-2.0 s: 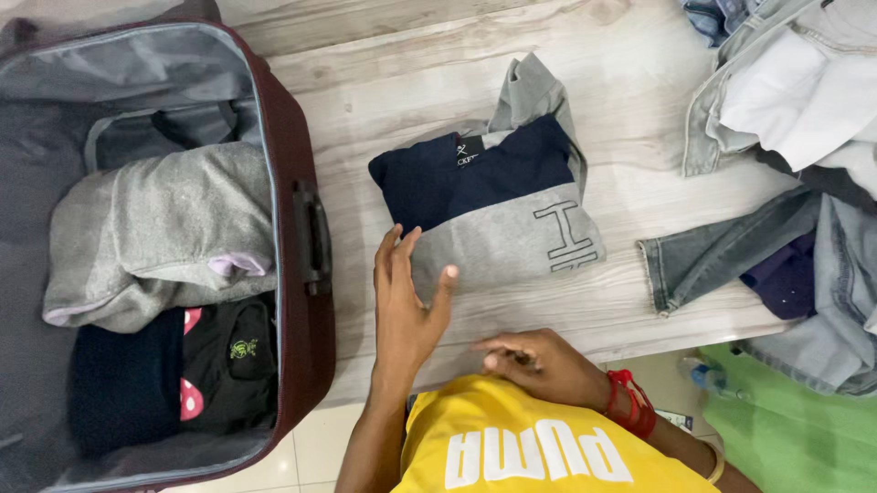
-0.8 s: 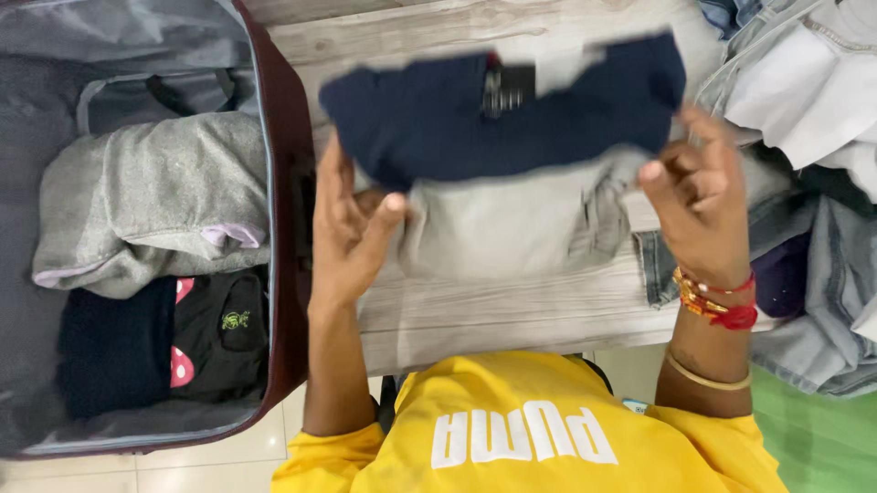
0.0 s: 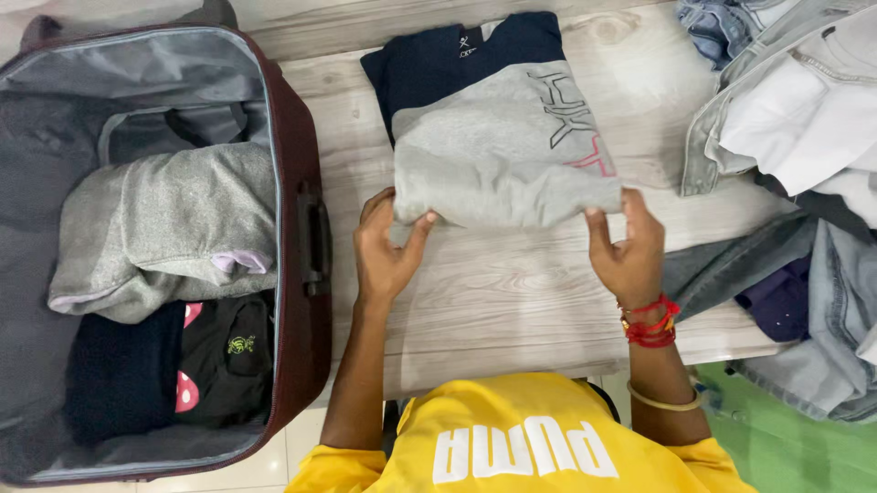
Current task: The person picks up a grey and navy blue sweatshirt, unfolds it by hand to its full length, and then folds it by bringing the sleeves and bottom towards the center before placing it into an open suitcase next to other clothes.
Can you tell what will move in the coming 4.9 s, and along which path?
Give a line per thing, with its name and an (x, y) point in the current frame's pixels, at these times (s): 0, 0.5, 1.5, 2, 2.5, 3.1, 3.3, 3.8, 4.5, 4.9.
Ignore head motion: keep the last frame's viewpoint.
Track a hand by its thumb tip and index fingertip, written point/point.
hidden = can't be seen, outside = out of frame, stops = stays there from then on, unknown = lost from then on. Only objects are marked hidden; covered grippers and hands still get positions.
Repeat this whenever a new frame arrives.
grey, navy and red sweatshirt: (491, 126) (493, 212) (487, 191) (485, 200) (479, 204) (481, 205) (481, 204) (478, 197) (484, 224) (478, 225)
left hand: (432, 217)/(417, 204) (423, 280)/(415, 290) (430, 282)/(418, 292) (470, 286)/(468, 271) (471, 285)/(457, 248) (462, 284)/(463, 240) (467, 292)/(471, 243) (444, 294)/(447, 264) (478, 358)/(462, 315) (421, 302)/(425, 267)
right hand: (588, 208)/(599, 192) (580, 315)/(594, 281) (611, 252)/(617, 219) (495, 319)/(497, 263) (463, 331)/(481, 251) (481, 313)/(483, 257) (529, 277)/(503, 244) (552, 282)/(547, 242) (560, 285)/(556, 231) (523, 340)/(487, 270)

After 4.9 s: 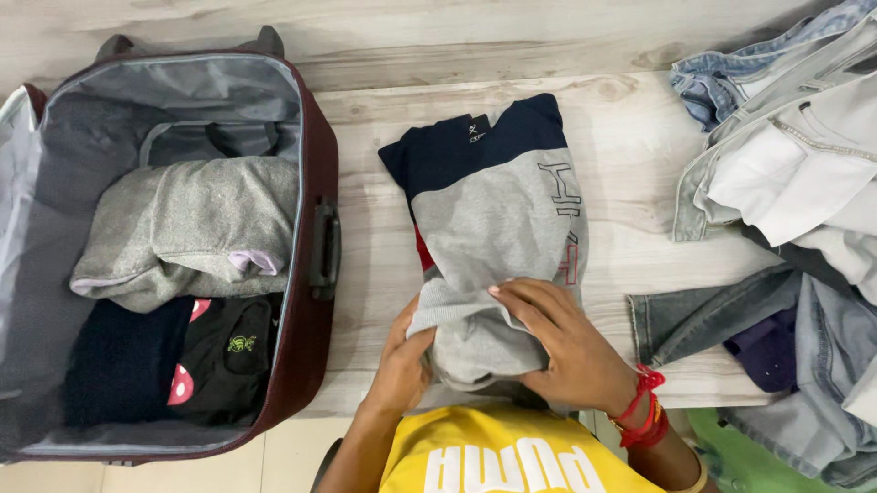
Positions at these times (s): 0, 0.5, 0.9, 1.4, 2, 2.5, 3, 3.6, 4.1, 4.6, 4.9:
grey, navy and red sweatshirt: (491, 253) (489, 249) (492, 261) (493, 264) (622, 247) (583, 308) (578, 271) (461, 266) (424, 269) (444, 269) (460, 232)
left hand: (430, 322)/(437, 290) (469, 339)/(477, 300) (502, 370)/(479, 314) (455, 333)/(456, 300) (590, 330)/(619, 286) (455, 273)/(441, 255) (515, 268)/(500, 183) (478, 242)/(481, 240) (366, 293)/(384, 292) (446, 261)/(461, 268) (472, 241)/(481, 252)
right hand: (524, 365)/(497, 292) (551, 330)/(530, 244) (584, 311)/(556, 261) (528, 359)/(497, 316) (596, 331)/(608, 307) (643, 419)/(615, 397) (638, 332)/(632, 294) (511, 407)/(467, 345) (506, 282)/(516, 253) (502, 286)/(493, 270) (443, 376)/(430, 349)

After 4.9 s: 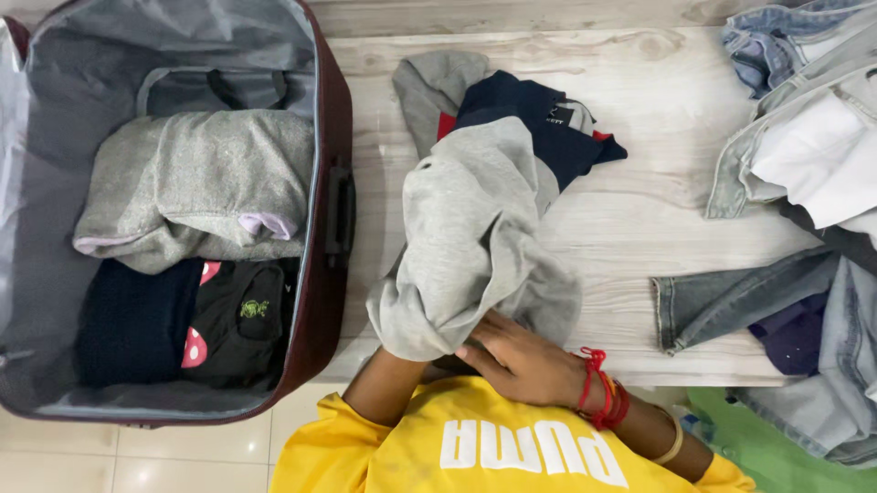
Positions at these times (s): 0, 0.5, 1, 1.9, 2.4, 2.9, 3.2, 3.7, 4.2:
grey, navy and red sweatshirt: (480, 212) (529, 208) (493, 227) (499, 224) (488, 219) (482, 221) (484, 224) (502, 191) (499, 228)
left hand: (494, 224)/(501, 234) (533, 262)/(525, 273) (378, 192)/(445, 193) (403, 114)/(396, 106) (427, 139)/(415, 124) (434, 213)/(418, 162) (474, 210)/(474, 170) (391, 232)/(394, 228) (431, 249)/(431, 216)
right hand: (458, 365)/(444, 336) (613, 205)/(639, 181) (524, 194)/(547, 187) (731, 187)/(704, 228) (459, 244)/(444, 215) (512, 188)/(536, 145) (509, 202)/(494, 159) (623, 160)/(604, 122) (570, 187)/(560, 161)

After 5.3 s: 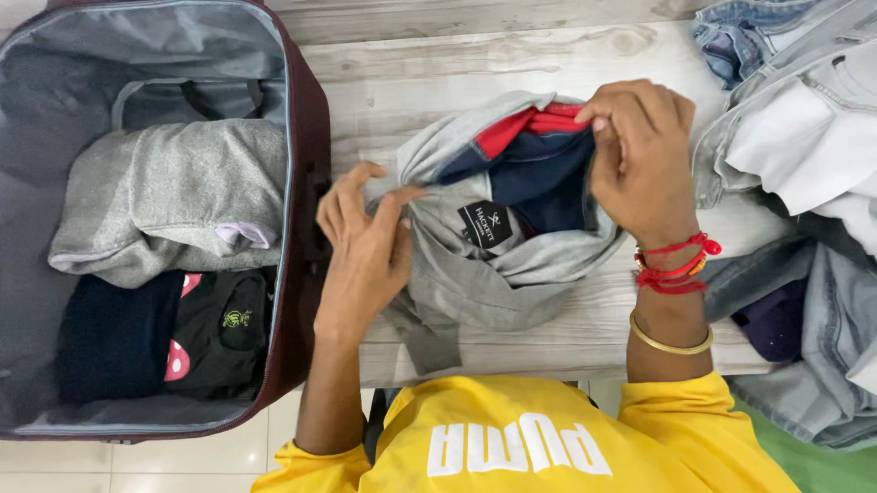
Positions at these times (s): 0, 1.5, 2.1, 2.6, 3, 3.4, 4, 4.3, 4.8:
grey, navy and red sweatshirt: (504, 219) (493, 223) (470, 230) (476, 230) (483, 235) (476, 233) (496, 233) (492, 235) (476, 235)
left hand: (403, 228)/(420, 193) (445, 129)/(432, 141) (425, 168)/(412, 142) (444, 204)/(416, 186) (480, 228)/(479, 216) (473, 230)/(458, 186) (408, 189)/(401, 200) (433, 202)/(419, 206) (437, 207)/(443, 196)
right hand: (607, 118)/(594, 124) (591, 176)/(584, 165) (522, 207)/(494, 189) (491, 242)/(504, 161) (516, 230)/(498, 195) (502, 216)/(492, 190) (650, 178)/(655, 168) (603, 218)/(565, 185) (524, 234)/(515, 205)

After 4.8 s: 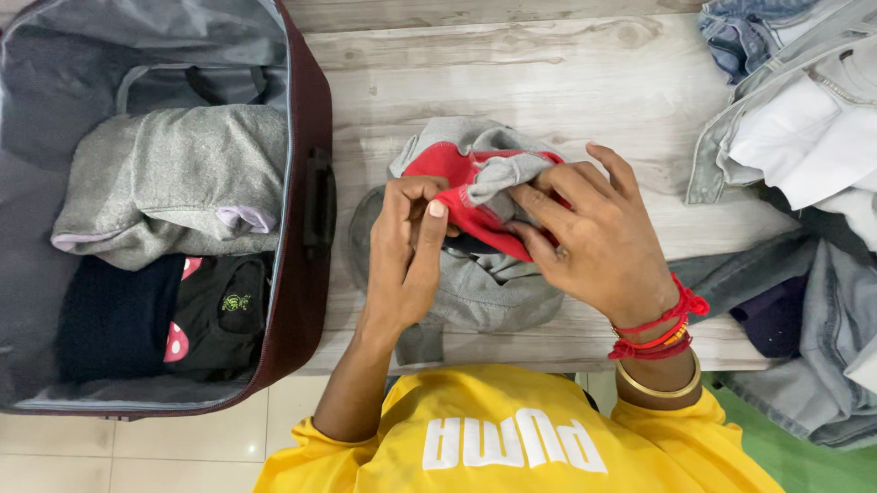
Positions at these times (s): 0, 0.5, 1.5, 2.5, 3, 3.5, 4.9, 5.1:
left hand: (438, 201)/(444, 190) (507, 272)/(531, 260) (498, 236)/(486, 224) (499, 237)/(447, 231) (490, 242)/(484, 208) (449, 218)/(436, 209) (475, 243)/(487, 222) (497, 257)/(503, 215)
right hand: (525, 229)/(516, 201) (525, 216)/(515, 180) (521, 241)/(522, 206) (515, 230)/(498, 181) (524, 219)/(519, 198) (576, 196)/(577, 166) (533, 234)/(530, 213) (554, 225)/(560, 206)

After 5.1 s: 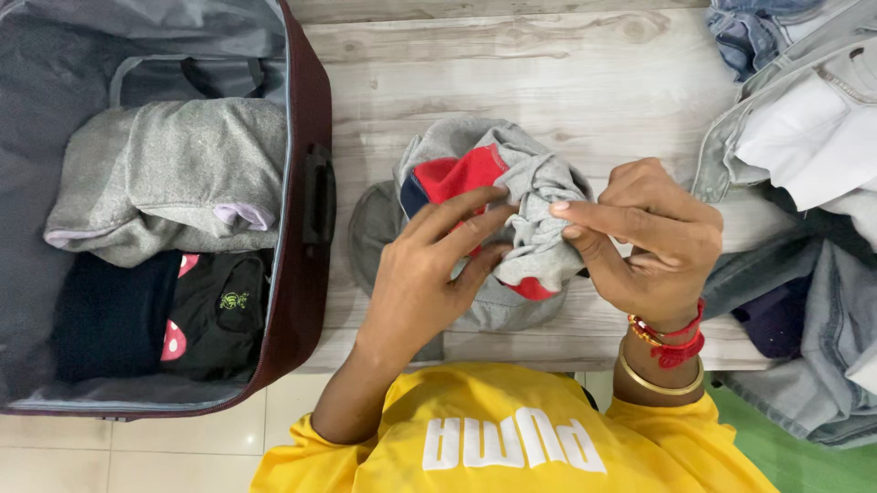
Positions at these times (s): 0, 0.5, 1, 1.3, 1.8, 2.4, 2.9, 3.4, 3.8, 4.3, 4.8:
left hand: (502, 253)/(509, 210) (439, 218)/(436, 198) (465, 216)/(464, 198) (481, 248)/(474, 213) (439, 213)/(434, 190) (462, 197)/(463, 174) (531, 297)/(467, 174) (502, 228)/(490, 158) (473, 221)/(459, 124) (547, 227)/(537, 220) (476, 202)/(510, 199)
right hand: (561, 221)/(568, 202) (572, 200)/(576, 186) (522, 248)/(529, 223) (520, 265)/(522, 191) (532, 229)/(519, 207) (524, 238)/(532, 224) (553, 215)/(563, 207) (772, 213)/(755, 214) (714, 199)/(713, 209) (585, 208)/(612, 203) (575, 211)/(579, 206)

